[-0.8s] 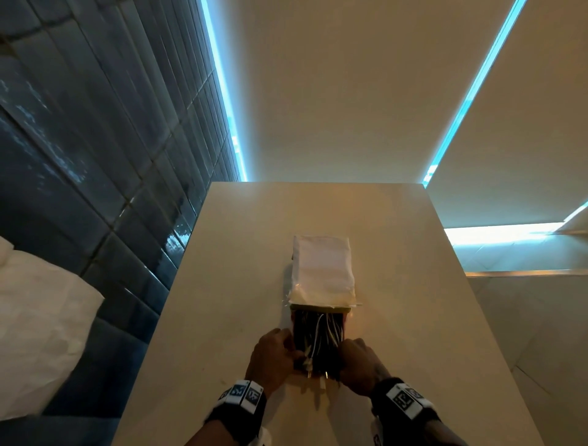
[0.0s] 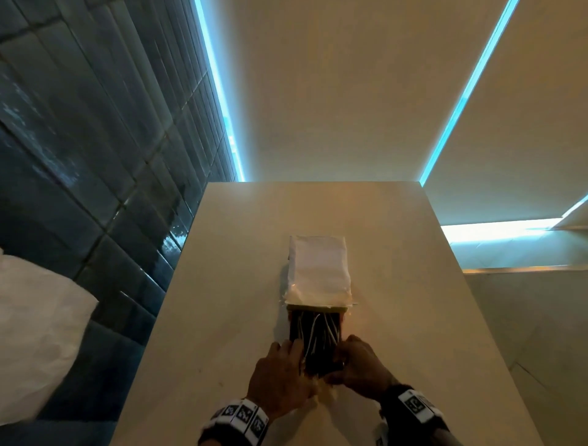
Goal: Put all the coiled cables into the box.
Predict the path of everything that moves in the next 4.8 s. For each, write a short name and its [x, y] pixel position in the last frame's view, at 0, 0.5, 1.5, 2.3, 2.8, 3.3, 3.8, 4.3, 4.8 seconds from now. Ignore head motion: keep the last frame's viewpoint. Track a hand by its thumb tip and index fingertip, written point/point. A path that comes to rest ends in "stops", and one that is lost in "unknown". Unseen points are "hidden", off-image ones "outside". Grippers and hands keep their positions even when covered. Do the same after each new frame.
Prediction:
left hand: [320, 386]/[304, 350] [322, 390]/[307, 353] [317, 366]/[304, 356] [297, 361]/[290, 352] [301, 355]/[296, 351] [309, 363]/[303, 354] [319, 355]/[307, 339] [314, 347]/[302, 335] [313, 341]/[297, 321]
right hand: [324, 376]/[332, 366] [328, 356]/[330, 352] [332, 351]/[333, 361] [326, 352]/[332, 342] [325, 365]/[331, 355] [313, 340]/[328, 345] [317, 321]/[329, 342] [329, 322]/[331, 327] [330, 327]/[339, 332]

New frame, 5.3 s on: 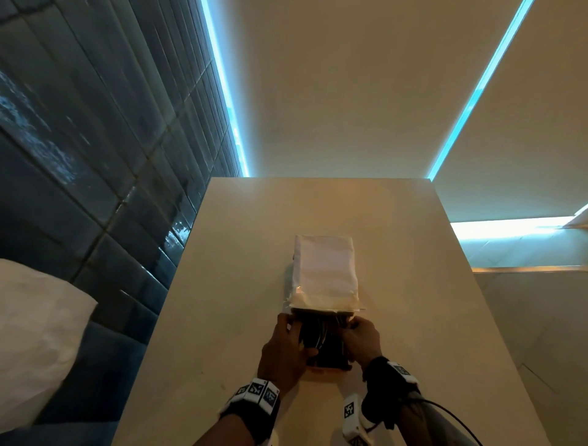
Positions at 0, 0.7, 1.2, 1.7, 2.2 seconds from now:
reddish-brown box drawer: [324, 342] [321, 343] [325, 336] [320, 322] [322, 316]
bunch of black and white coiled cables: [323, 338] [321, 336] [324, 333] [320, 320] hidden
left hand: [319, 347]/[303, 320] [305, 355]/[301, 344] [309, 347]/[301, 341] [303, 328]/[295, 313] [295, 313]/[290, 298]
right hand: [330, 320]/[338, 331] [340, 358]/[347, 353] [342, 319]/[348, 342] [342, 330]/[355, 317] [337, 321]/[343, 301]

